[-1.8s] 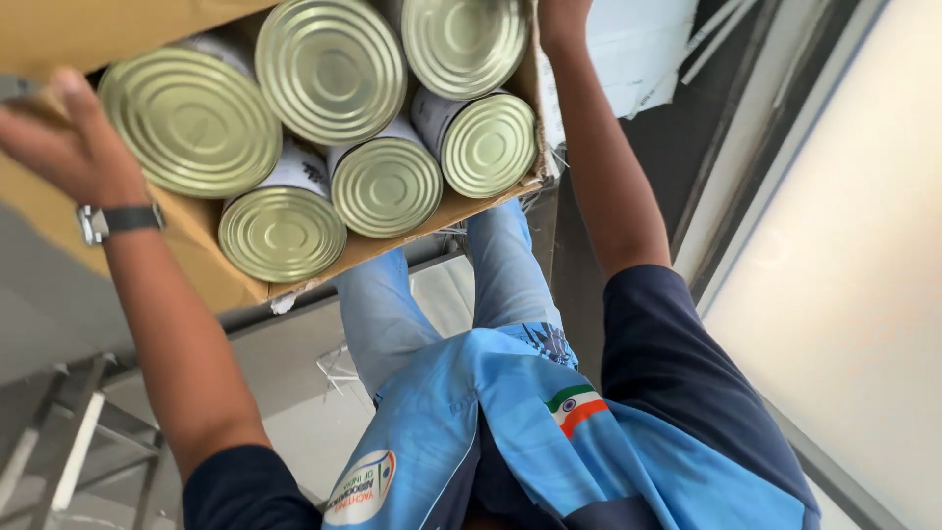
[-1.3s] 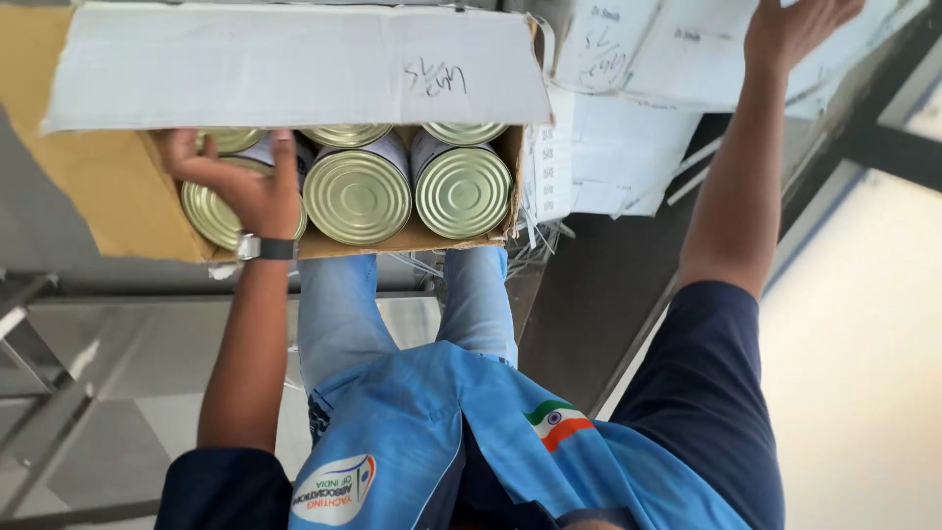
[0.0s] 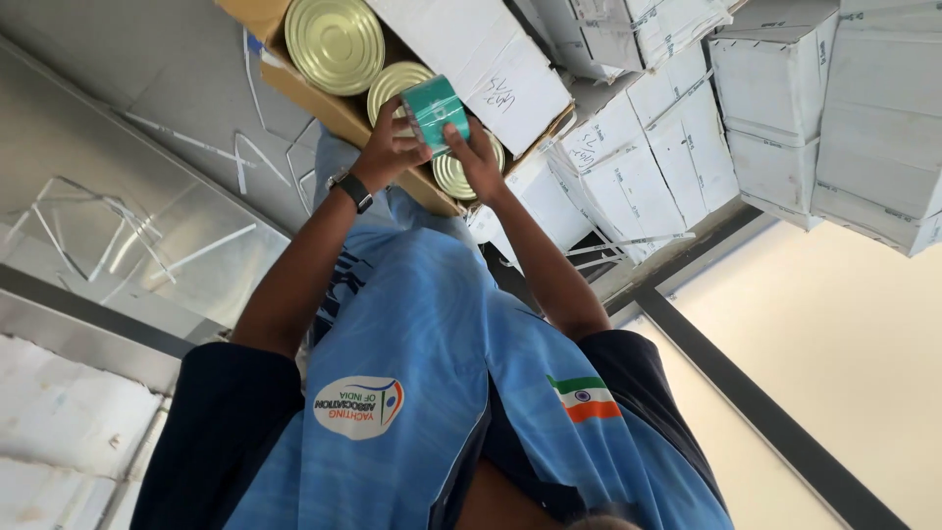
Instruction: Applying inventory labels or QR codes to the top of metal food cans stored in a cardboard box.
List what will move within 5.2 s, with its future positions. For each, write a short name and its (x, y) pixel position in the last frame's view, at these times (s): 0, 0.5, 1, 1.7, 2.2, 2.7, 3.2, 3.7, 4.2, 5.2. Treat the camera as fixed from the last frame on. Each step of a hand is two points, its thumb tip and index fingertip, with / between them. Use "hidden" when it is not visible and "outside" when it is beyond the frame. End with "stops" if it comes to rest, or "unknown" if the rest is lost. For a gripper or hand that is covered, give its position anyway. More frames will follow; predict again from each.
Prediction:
cardboard box of metal cans: (412, 81) (412, 81) (412, 81) (412, 81) (460, 88) (453, 101) (461, 112) (449, 120) (459, 115) (451, 126)
left hand: (422, 146)/(402, 101) (400, 98)/(363, 79) (411, 73)/(347, 80) (414, 88)/(381, 94) (517, 90)/(542, 51) outside outside outside stops

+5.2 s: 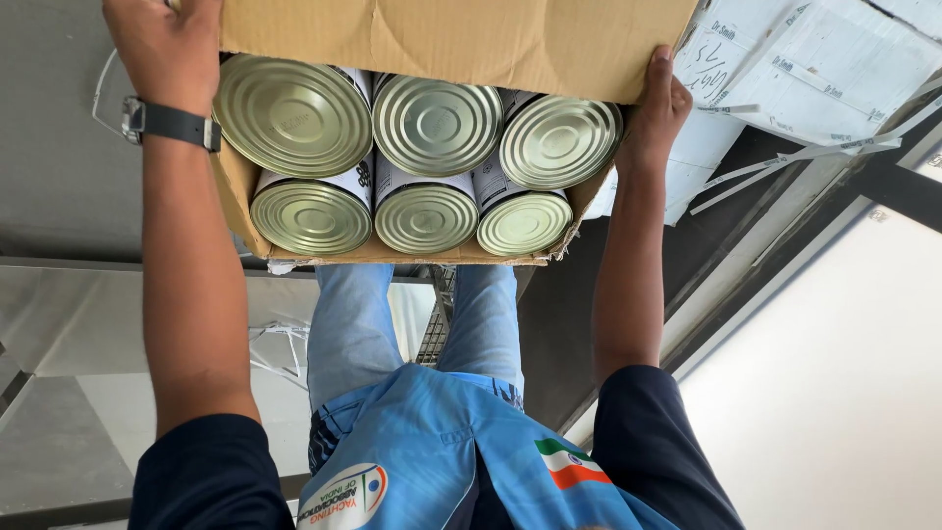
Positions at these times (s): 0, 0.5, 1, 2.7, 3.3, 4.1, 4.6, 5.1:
cardboard box of metal cans: (424, 155) (425, 143) (431, 160) (391, 136) (361, 98) stops
white strip of QR labels: (576, 98) (576, 98) (576, 98) (576, 98) (576, 98) (576, 98) (640, 168) (548, 245)
right hand: (669, 54)/(640, 90) (654, 42)/(638, 68) (659, 39)/(647, 74) (324, 23)/outside (644, 224)/(645, 227) (552, 155)/(608, 133) (675, 170)/(704, 160) (559, 356)/(569, 345)

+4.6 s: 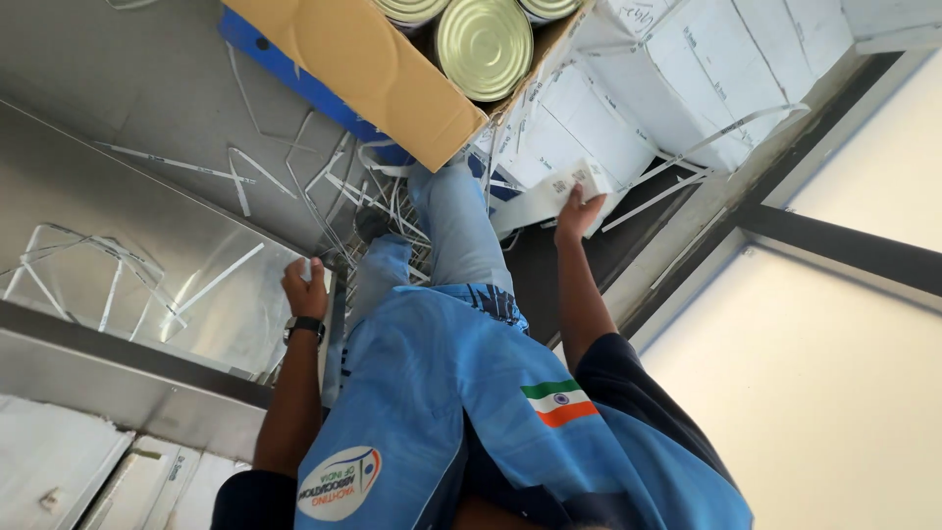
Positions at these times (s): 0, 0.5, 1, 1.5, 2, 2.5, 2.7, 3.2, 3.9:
white strip of QR labels: (552, 196) (498, 164) (314, 163) (331, 136) (325, 106) (308, 51) (280, 42) (291, 33) (285, 44)
left hand: (316, 257)/(300, 256) (334, 215)/(332, 195) (262, 197)/(290, 170) (307, 169)/(313, 144) (287, 112)/(300, 93) (259, 64)/(290, 47) (265, 53)/(278, 33) (301, 67)/(294, 44) (288, 83)/(295, 66)
right hand: (578, 177)/(596, 173) (522, 156)/(528, 152) (294, 209)/(303, 176) (330, 151)/(333, 133) (318, 117)/(326, 81) (296, 87)/(292, 65) (285, 75)/(294, 45) (305, 84)/(319, 77) (317, 90)/(320, 84)

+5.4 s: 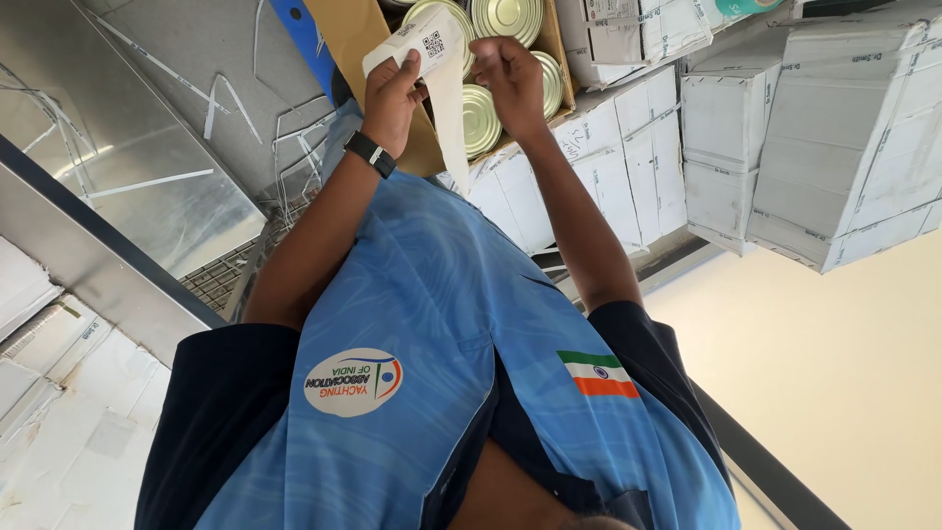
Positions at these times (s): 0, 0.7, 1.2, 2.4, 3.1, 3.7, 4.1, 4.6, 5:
white strip of QR labels: (431, 62) (412, 119) (381, 191) (382, 194) (382, 199) (394, 175) (408, 150) (398, 145) (411, 145)
white QR code sticker: (478, 56) (418, 15) outside outside outside outside stops
left hand: (416, 55)/(434, 56) (400, 120)/(394, 98) (365, 202)/(362, 186) (368, 207)/(364, 193) (369, 212)/(366, 198) (372, 183)/(369, 166) (369, 147)/(364, 134) (362, 142)/(354, 125) (372, 135)/(364, 118)
right hand: (473, 55)/(474, 51) (462, 42)/(462, 42) (449, 16)/(453, 17) (451, 18)/(457, 15) (445, 45)/(441, 21) (432, 51)/(423, 28) (452, 129)/(450, 127) (480, 73)/(476, 84) unknown

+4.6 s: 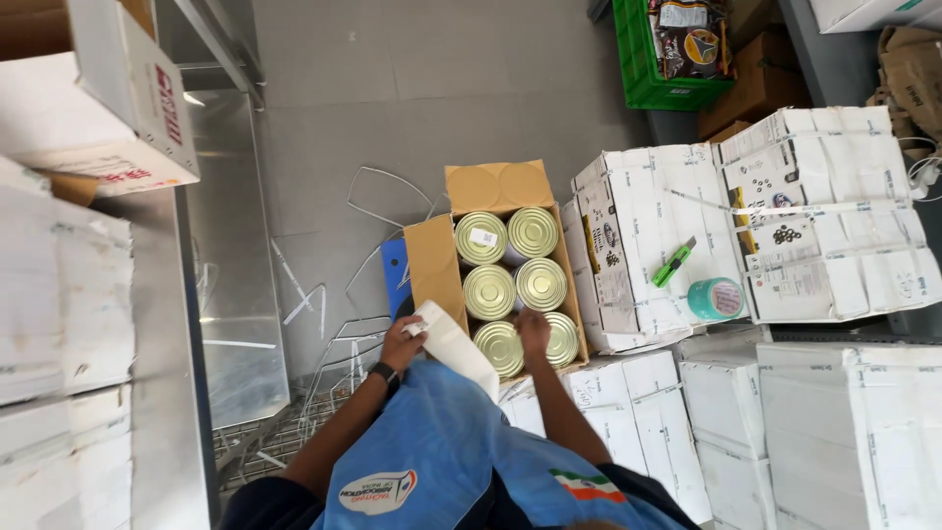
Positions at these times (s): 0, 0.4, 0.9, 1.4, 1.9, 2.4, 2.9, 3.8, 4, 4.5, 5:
white strip of QR labels: (452, 343) (463, 344) (457, 333) (448, 329) (460, 297) (477, 253) (461, 257) (455, 261) (442, 269) (438, 270) (429, 265)
left hand: (426, 334)/(424, 322) (437, 331)/(433, 318) (428, 320)/(432, 312) (435, 330)/(440, 308) (441, 270)/(456, 261) (475, 265)/(475, 244) (480, 281)/(478, 263) (471, 289)/(474, 279) (463, 290)/(473, 286) (453, 291)/(463, 284) (470, 285)/(464, 277)
right hand: (523, 306)/(519, 313) (563, 165)/(591, 114) (431, 259)/(427, 232) (459, 331)/(461, 311) (487, 281)/(494, 268) (490, 278)/(495, 270) (486, 290)/(488, 286) (489, 297)/(486, 289) (499, 295)/(498, 286) (503, 289)/(504, 275) (487, 290)/(488, 277)

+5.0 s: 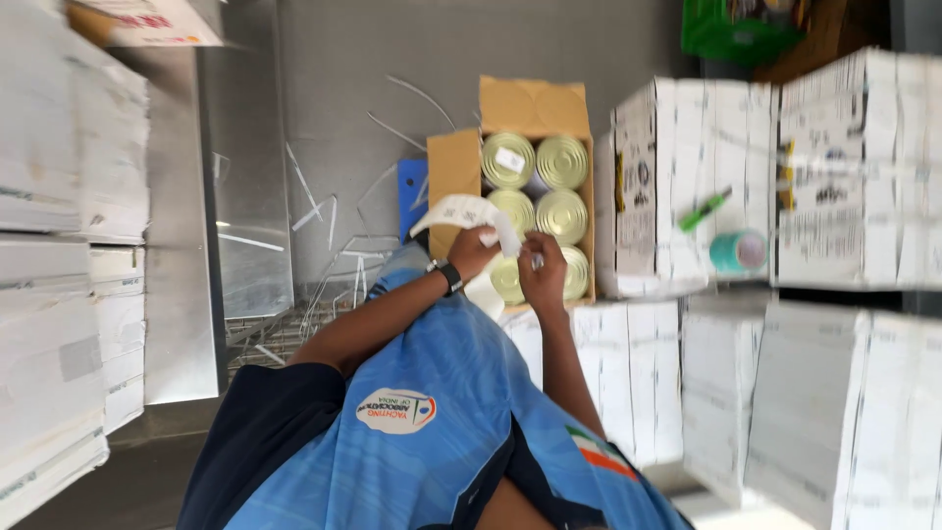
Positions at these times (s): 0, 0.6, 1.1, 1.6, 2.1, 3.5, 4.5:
white strip of QR labels: (468, 215) (513, 220) (509, 226) (472, 201) (482, 221) (471, 289) (457, 303)
white QR code sticker: hidden (557, 248) (545, 240) (524, 263) (580, 186) (538, 295) (557, 197)
left hand: (506, 243)/(499, 234) (540, 251)/(529, 232) (528, 253)/(520, 234) (525, 249)/(499, 201) (510, 249)/(494, 231) (464, 275)/(456, 273) (455, 308)/(448, 305)
right hand: (527, 248)/(531, 235) (564, 264)/(571, 257) (529, 270)/(550, 251) (534, 255)/(526, 251) (598, 202)/(611, 202) (545, 303)/(562, 302) (565, 198)/(582, 199)

